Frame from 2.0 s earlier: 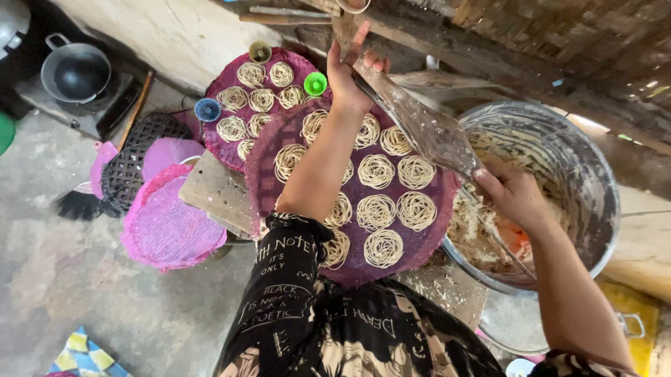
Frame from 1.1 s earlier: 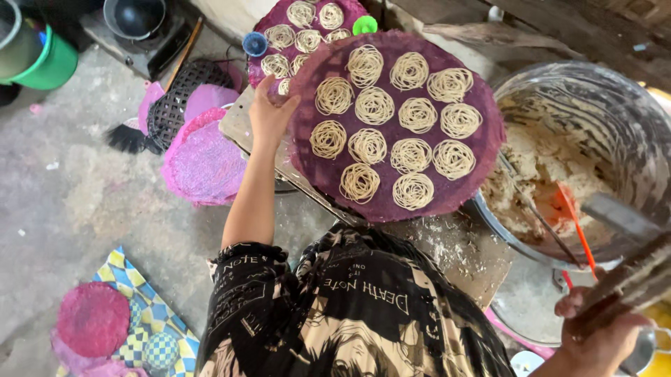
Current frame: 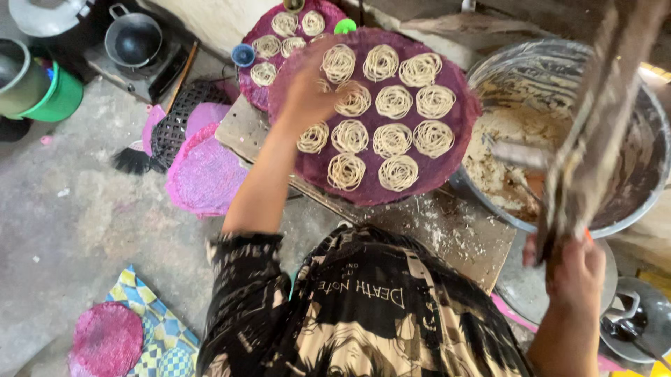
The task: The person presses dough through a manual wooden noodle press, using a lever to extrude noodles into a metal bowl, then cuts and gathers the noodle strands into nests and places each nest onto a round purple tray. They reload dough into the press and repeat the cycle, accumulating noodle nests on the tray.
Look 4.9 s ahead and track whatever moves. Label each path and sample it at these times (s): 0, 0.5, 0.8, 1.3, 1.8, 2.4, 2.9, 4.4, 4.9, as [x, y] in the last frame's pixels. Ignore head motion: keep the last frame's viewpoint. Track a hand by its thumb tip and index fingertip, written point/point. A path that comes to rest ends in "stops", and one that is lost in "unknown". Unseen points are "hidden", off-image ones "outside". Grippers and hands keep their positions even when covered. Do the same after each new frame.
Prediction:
wooden noodle press handle with metal barrel: [571, 157] [600, 121] [581, 126] [432, 128] [329, 84] [245, 29] [242, 20] [304, 59] [526, 144]
wooden noodle press plunger: [598, 141] [662, 80] outside outside [531, 128] [433, 99] [415, 97] [468, 118] [521, 195]
metal dough spatula with wooden handle: [519, 183] [519, 183] [519, 183] [519, 183] [534, 172] [525, 177] [454, 166] [563, 170] [670, 185]
left hand: [357, 90]/[338, 41] [562, 82]/[582, 68] [503, 141]/[511, 135] [453, 154]/[479, 113] [385, 111]/[381, 68] [281, 69]/[288, 39] [273, 68]/[274, 40] [348, 94]/[355, 60] [509, 156]/[522, 128]
right hand: [579, 230]/[544, 223] outside [657, 197]/[643, 182] outside [527, 212]/[533, 202] [528, 205]/[534, 199] [462, 167]/[467, 169] [585, 186]/[586, 202] outside

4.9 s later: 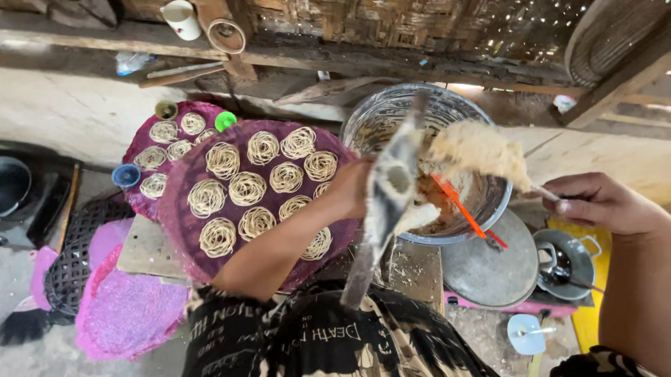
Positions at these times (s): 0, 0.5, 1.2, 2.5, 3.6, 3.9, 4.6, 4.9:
wooden noodle press handle with metal barrel: [394, 180] [407, 176] [411, 176] [411, 178] [404, 150] [387, 140] [398, 152] [369, 139]
wooden noodle press plunger: [409, 220] [416, 212] [387, 223] [385, 231] [413, 208] [401, 209] [404, 218] [390, 212]
metal dough spatula with wooden handle: [503, 168] [452, 185] [461, 189] [470, 184] [461, 177] [441, 203] [468, 168] [462, 189]
left hand: [387, 194]/[387, 169] [393, 187]/[389, 169] [397, 186]/[396, 171] [395, 188]/[396, 175] [394, 161]/[385, 145] [384, 147]/[376, 131] [394, 153]/[393, 140] [384, 142]/[391, 130]
right hand: [561, 210]/[537, 203] [479, 190]/[465, 172] [479, 183]/[490, 183] [498, 185]/[504, 177] [482, 195]/[494, 185] [466, 215]/[473, 204] [481, 192]/[485, 185] [482, 211]/[484, 202]

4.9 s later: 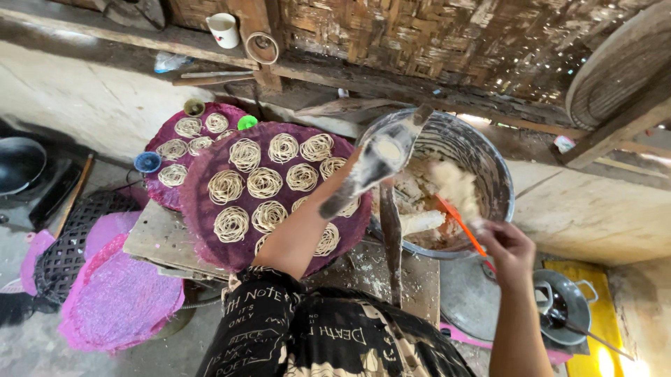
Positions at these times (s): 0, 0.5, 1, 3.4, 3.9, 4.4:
wooden noodle press handle with metal barrel: [384, 153] [330, 144] [343, 204] hidden hidden [460, 263]
wooden noodle press plunger: [396, 223] [406, 233] [424, 185] hidden hidden [477, 298]
metal dough spatula with wooden handle: [467, 207] hidden hidden hidden hidden [433, 235]
round purple mesh tray: [123, 296] [123, 296] [123, 296] [117, 276] [45, 269] [63, 159]
left hand: [397, 156]/[404, 147] [362, 179]/[367, 154] [342, 224]/[344, 195] [164, 281]/[159, 278] [67, 251]/[51, 232] [164, 134]/[163, 126]
right hand: [484, 232]/[485, 223] [457, 234]/[390, 237] [412, 224]/[441, 149] [299, 219]/[322, 190] [312, 225]/[330, 182] [461, 295]/[470, 237]

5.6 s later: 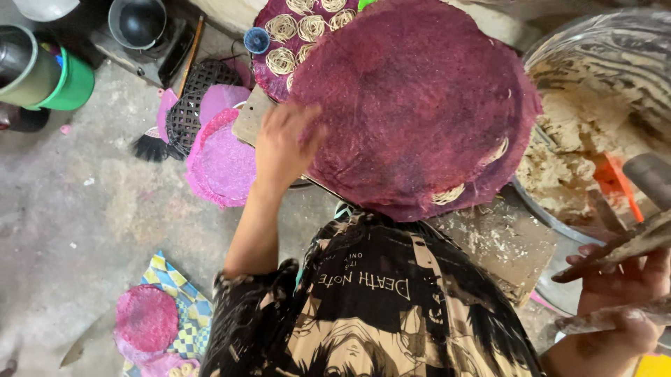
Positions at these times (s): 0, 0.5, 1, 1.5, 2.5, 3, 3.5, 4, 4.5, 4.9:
wooden noodle press handle with metal barrel: [650, 225] [603, 201] [492, 159] [514, 148] [597, 169] [461, 236] [460, 169] [448, 177] [436, 180] [470, 181]
wooden noodle press plunger: [634, 314] [618, 286] [547, 202] [576, 195] [641, 238] [590, 261] [524, 169] [510, 185] [485, 198] [523, 188]
round purple mesh tray: [409, 105] [402, 111] [397, 113] [401, 113] [400, 109] [345, 114] stops
left hand: [334, 137]/[328, 114] [398, 227]/[401, 199] [413, 217]/[412, 207] [418, 218]/[411, 213] [422, 224]/[432, 200] [406, 110]/[515, 7] outside/[454, 10] outside/[417, 35] [362, 3]/[393, 40] [408, 3]/[435, 50]
right hand: [628, 311]/[650, 244] [555, 295]/[577, 227] [468, 261]/[489, 180] [484, 247]/[496, 168] [533, 280]/[563, 194] [577, 303]/[490, 218] [562, 239]/[508, 205] [559, 279]/[532, 226] [536, 294]/[521, 263] [563, 281]/[531, 245]

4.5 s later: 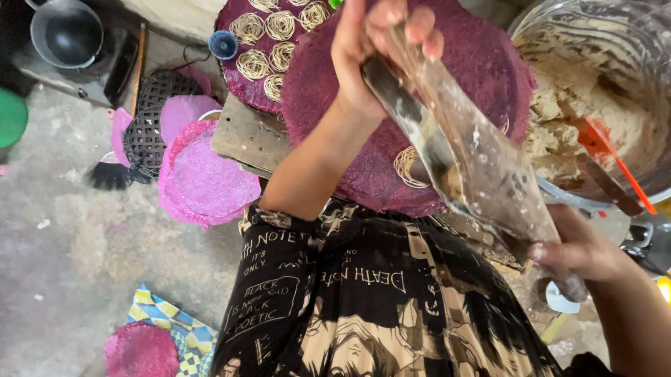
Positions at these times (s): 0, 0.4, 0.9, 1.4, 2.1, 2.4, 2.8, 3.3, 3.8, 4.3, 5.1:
wooden noodle press handle with metal barrel: [440, 162] [476, 159] [406, 138] [385, 141] [405, 167] [423, 135] [414, 106] [404, 123] [393, 132] [461, 121] [465, 128]
wooden noodle press plunger: [491, 173] [528, 158] [446, 124] [429, 134] [437, 161] [463, 124] [443, 96] [434, 115] [420, 129] [495, 114] [494, 129]
left hand: outside/[395, 32] outside/[434, 37] outside outside [279, 31]/[331, 7] outside outside outside outside outside outside
right hand: [541, 253]/[520, 227] [569, 237]/[531, 209] [502, 178]/[475, 160] [501, 195]/[494, 200] [492, 215]/[484, 202] [542, 184]/[508, 187] [500, 134]/[481, 162] [497, 164]/[484, 176] [472, 176]/[466, 186] [553, 174]/[519, 196] [547, 180]/[536, 199]

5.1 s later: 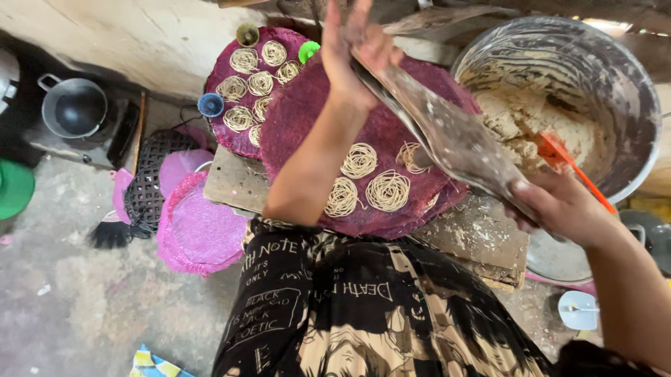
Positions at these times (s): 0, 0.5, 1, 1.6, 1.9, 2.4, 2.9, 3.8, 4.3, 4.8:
wooden noodle press handle with metal barrel: [435, 147] [422, 151] [488, 142] [532, 133] [496, 181] [401, 112] [368, 103] [365, 138] [454, 131] [523, 139]
wooden noodle press plunger: [461, 145] [443, 147] [512, 129] [624, 83] [588, 235] [598, 127] [536, 129] [503, 166] [482, 193] [505, 198]
metal dough spatula with wooden handle: [564, 182] [564, 182] [564, 182] [564, 182] [564, 182] [564, 182] [556, 184] [500, 169] [642, 137] [660, 166]
left hand: [332, 9]/[372, 4] [321, 19]/[365, 5] [408, 28]/[455, 17] [504, 141]/[510, 126] [427, 188]/[443, 182] [486, 131]/[490, 95] [422, 126]/[424, 90] [412, 163]/[412, 100] [465, 132]/[462, 121] [528, 153]/[541, 119]
right hand: [521, 185]/[516, 205] [494, 189]/[495, 211] [559, 194]/[538, 202] [580, 142]/[584, 118] [621, 184]/[641, 155] [628, 176]/outside [559, 198]/[563, 193] [503, 178]/[505, 174] outside outside

